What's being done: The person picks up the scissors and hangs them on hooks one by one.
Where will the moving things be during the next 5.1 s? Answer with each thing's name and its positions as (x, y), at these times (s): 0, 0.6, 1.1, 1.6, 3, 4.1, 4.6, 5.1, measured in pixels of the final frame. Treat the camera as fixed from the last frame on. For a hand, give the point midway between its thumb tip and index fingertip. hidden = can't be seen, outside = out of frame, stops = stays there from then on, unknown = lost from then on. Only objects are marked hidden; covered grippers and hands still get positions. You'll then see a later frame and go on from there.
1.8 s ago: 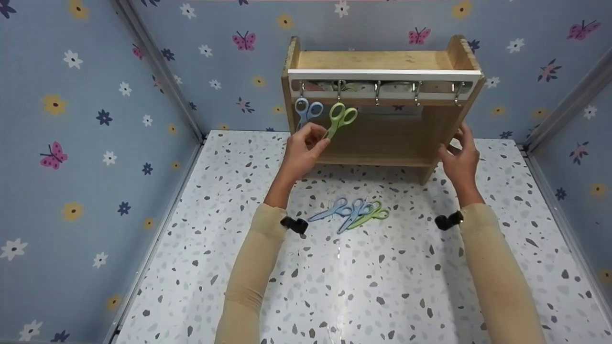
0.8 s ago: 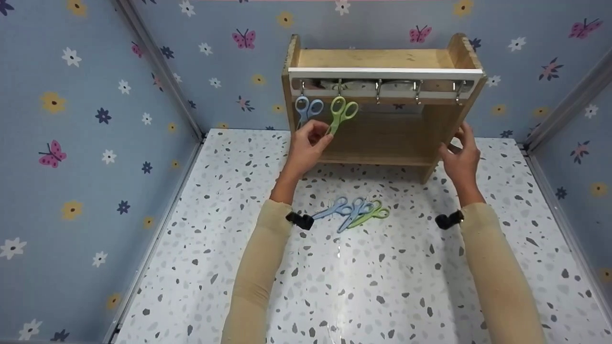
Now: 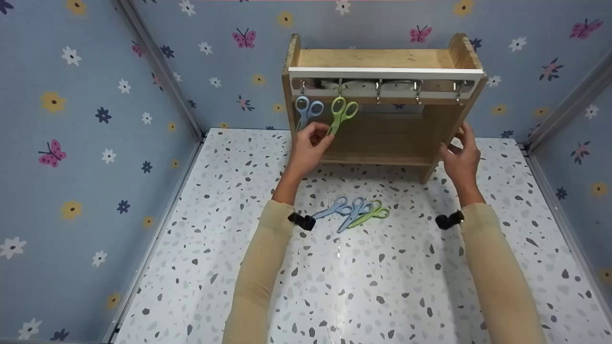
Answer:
left hand: (325, 129) (323, 134) (320, 137) (318, 143) (321, 167) (320, 182) (319, 187) (319, 189)

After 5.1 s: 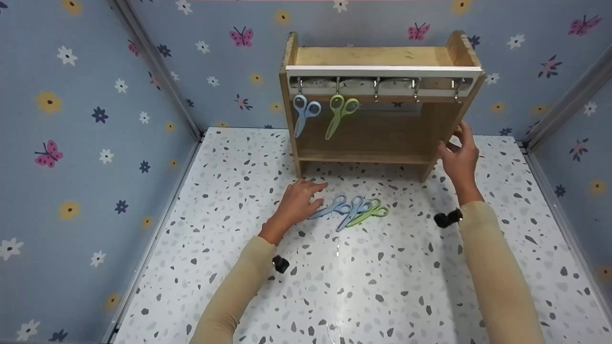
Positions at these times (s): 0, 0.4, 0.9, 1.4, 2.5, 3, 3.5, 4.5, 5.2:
left hand: (318, 188) (318, 191) (319, 196) (319, 202) (318, 205) stops

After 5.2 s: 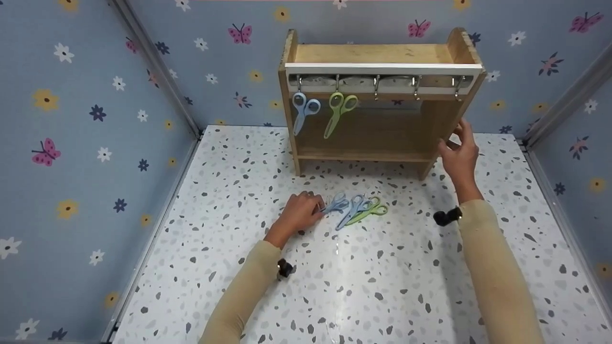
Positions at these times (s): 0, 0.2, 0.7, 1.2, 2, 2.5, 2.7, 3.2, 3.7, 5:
light blue scissors: (333, 205) (332, 205) (334, 205) (335, 202) (340, 195) (344, 187) (344, 186) (347, 181) (351, 177) (357, 162)
left hand: (317, 206) (317, 206) (317, 205) (318, 202) (323, 197) (325, 192) (326, 190) (329, 187) (332, 183) (338, 170)

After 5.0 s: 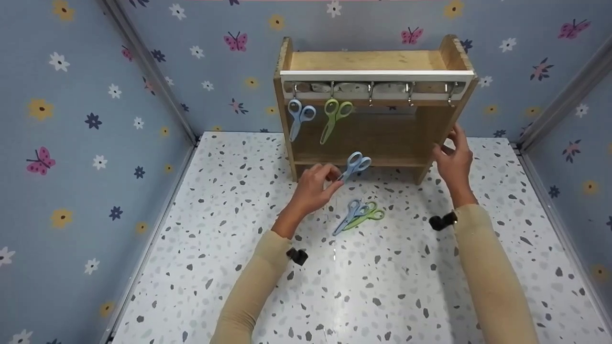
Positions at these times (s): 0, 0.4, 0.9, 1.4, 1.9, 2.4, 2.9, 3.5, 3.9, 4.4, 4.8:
light blue scissors: (353, 167) (356, 162) (359, 156) (363, 151) (367, 144) (369, 135) (372, 125) (371, 119) stops
left hand: (334, 176) (337, 171) (340, 166) (343, 161) (348, 156) (350, 147) (353, 138) stops

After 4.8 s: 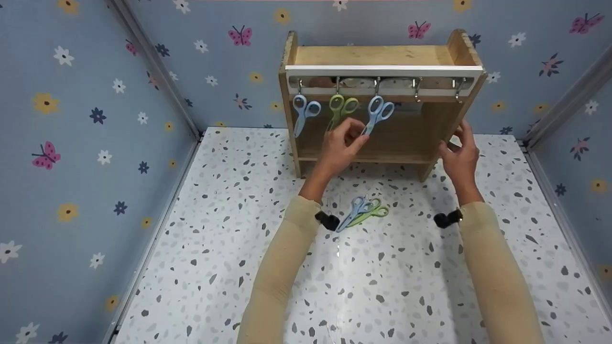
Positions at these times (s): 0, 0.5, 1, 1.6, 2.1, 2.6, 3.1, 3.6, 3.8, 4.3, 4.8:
left hand: (359, 129) (358, 131) (355, 133) (352, 135) (347, 141) (342, 150) (343, 160) (344, 170) (345, 175) (347, 183) (347, 190)

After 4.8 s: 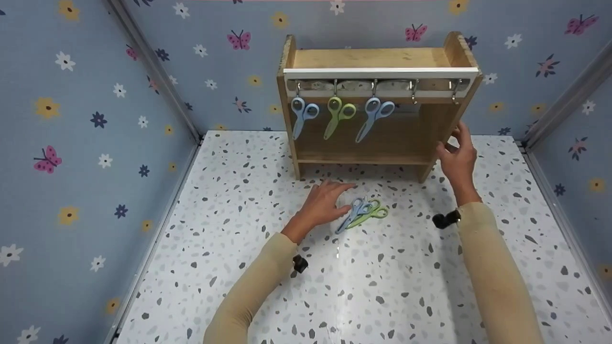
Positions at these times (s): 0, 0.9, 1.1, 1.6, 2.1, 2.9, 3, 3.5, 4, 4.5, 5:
left hand: (346, 191) (346, 205) (346, 208) (345, 213) (342, 214) stops

